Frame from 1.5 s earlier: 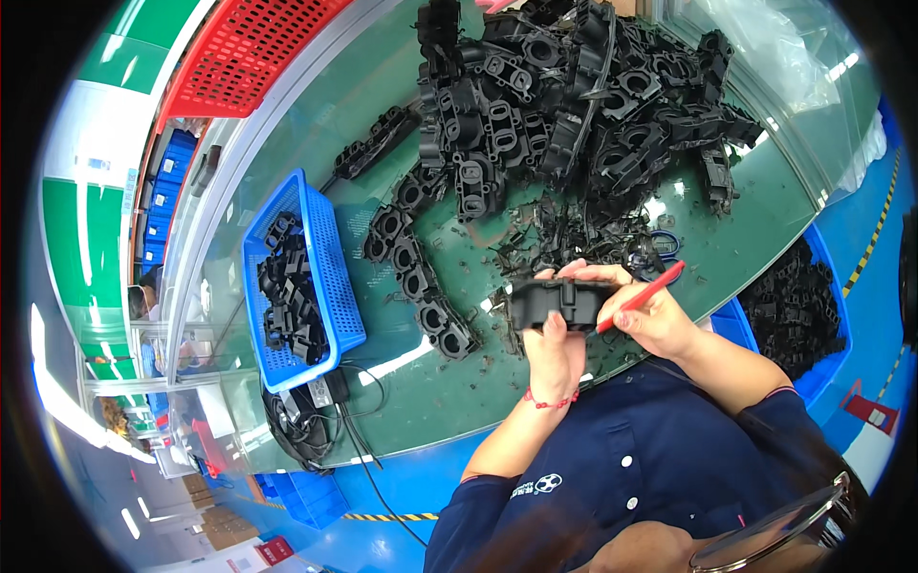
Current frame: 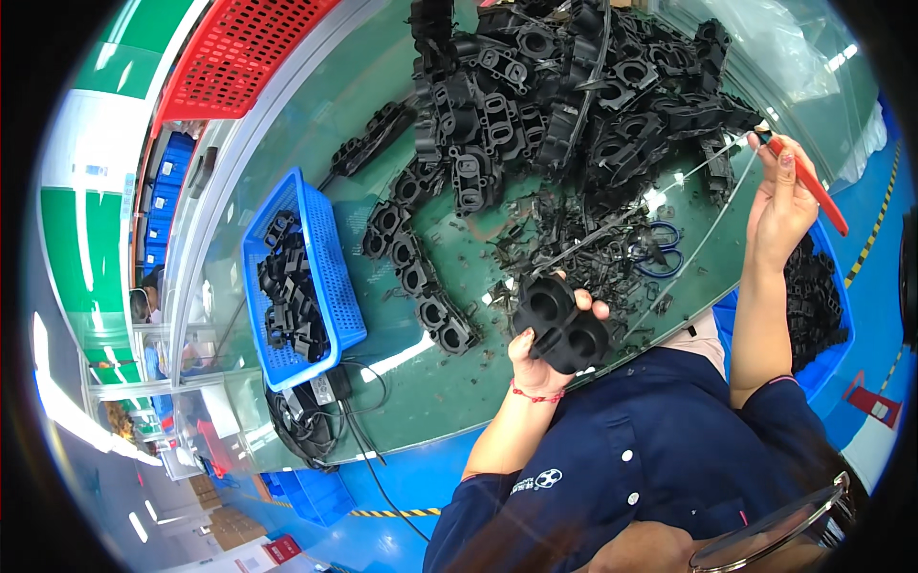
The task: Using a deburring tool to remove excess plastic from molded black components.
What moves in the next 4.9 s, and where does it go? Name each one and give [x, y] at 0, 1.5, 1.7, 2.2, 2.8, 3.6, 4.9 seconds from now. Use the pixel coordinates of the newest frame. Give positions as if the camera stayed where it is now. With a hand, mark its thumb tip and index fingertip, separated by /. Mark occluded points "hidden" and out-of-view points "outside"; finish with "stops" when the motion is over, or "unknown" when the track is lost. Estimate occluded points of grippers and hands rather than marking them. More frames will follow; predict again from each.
black molded plastic component: [561, 325] [583, 313] [578, 312] [570, 299] [577, 315] [546, 301] [550, 297]
red deburring tool: [805, 179] [651, 267] [650, 266] [661, 260] [644, 309] [679, 238] [687, 217]
left hand: [522, 334]/[557, 269] [580, 365]/[559, 248] [607, 366]/[573, 252] [595, 313]/[554, 279] [609, 321]/[567, 287] [527, 309]/[542, 270] [533, 306]/[538, 278]
right hand: [788, 155]/[778, 133] [639, 282]/[614, 287] [634, 275]/[607, 275] [630, 291]/[612, 279] [607, 304]/[596, 296] [633, 242]/[626, 233] [648, 217]/[640, 200]

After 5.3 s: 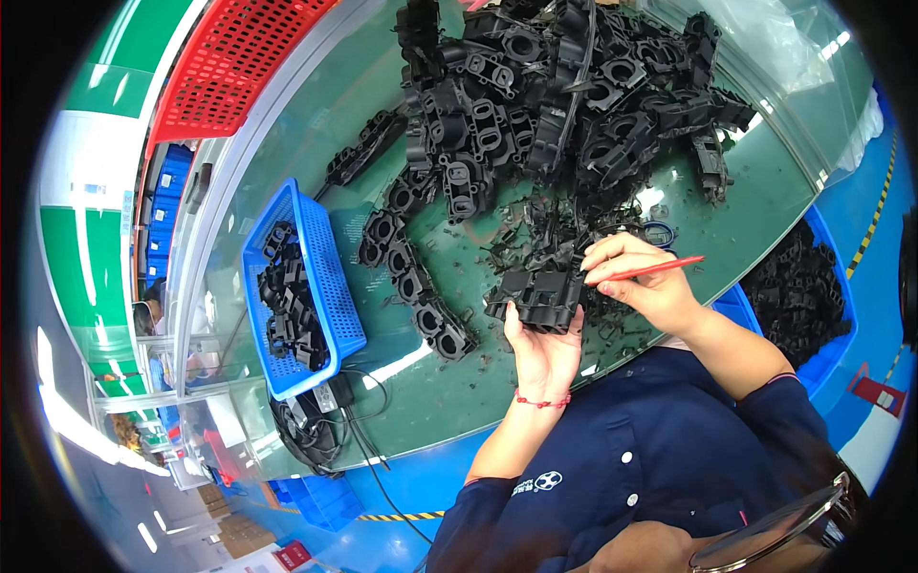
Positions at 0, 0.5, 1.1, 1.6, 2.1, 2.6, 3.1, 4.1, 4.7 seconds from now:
black molded plastic component: [538, 297] [545, 300] [553, 301] [560, 304] [558, 302] [562, 304] [560, 303] [587, 318] [584, 312]
red deburring tool: [645, 269] [657, 290] [648, 269] [638, 281] [660, 279] [655, 332] [672, 282] [671, 361] [679, 299]
left hand: [505, 303]/[528, 281] [505, 302]/[538, 279] [506, 298]/[552, 286] [516, 298]/[567, 289] [513, 295]/[557, 285] [526, 295]/[570, 281] [516, 295]/[571, 291] [549, 298]/[600, 298] [542, 294]/[588, 290]
right hand: [603, 292]/[593, 280] [608, 307]/[597, 295] [611, 303]/[600, 295] [612, 299]/[594, 293] [619, 314]/[607, 304] [614, 320]/[608, 319] [623, 305]/[615, 294] [624, 347]/[619, 350] [635, 339]/[627, 335]

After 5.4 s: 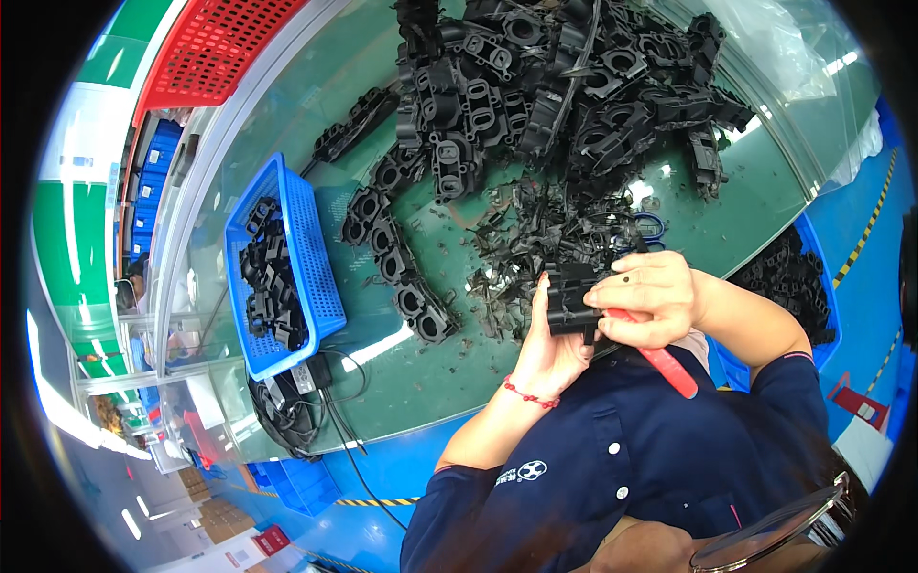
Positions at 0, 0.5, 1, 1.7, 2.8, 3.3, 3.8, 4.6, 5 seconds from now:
black molded plastic component: [577, 298] [554, 282] [554, 291] [565, 302] [558, 288] [550, 288] [557, 299] [573, 267] [564, 288]
red deburring tool: [651, 351] [665, 248] [663, 244] [641, 257] [650, 247] [639, 255] [617, 276] [631, 321] [719, 234]
left hand: [535, 276]/[584, 278] [515, 288]/[545, 259] [539, 319]/[539, 263] [545, 318]/[541, 265] [584, 308]/[505, 257] [517, 267]/[566, 265] [528, 259]/[568, 261] [536, 304]/[534, 240] [537, 285]/[545, 261]
right hand: [610, 322]/[612, 321] [619, 257]/[612, 247] [615, 263]/[603, 256] [598, 286]/[586, 282] [611, 271]/[599, 270] [602, 283]/[588, 270] [583, 319]/[574, 313] [584, 301]/[581, 288] [661, 213]/[652, 204]

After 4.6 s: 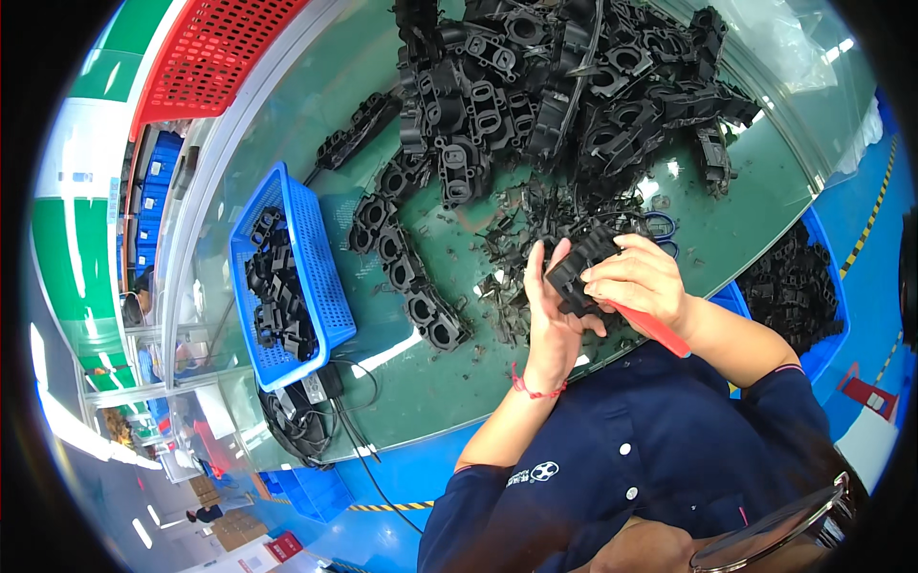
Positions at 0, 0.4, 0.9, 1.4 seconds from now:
black molded plastic component: [587, 271] [578, 292] [570, 295] [568, 297]
red deburring tool: [647, 324] [734, 234] [662, 245] [659, 266]
left hand: [552, 310]/[546, 243] [551, 289]/[558, 265] [515, 294]/[552, 269] [518, 299]/[549, 272]
right hand: [599, 305]/[596, 292] [675, 213]/[666, 205] [629, 289]/[618, 283] [623, 302]/[618, 297]

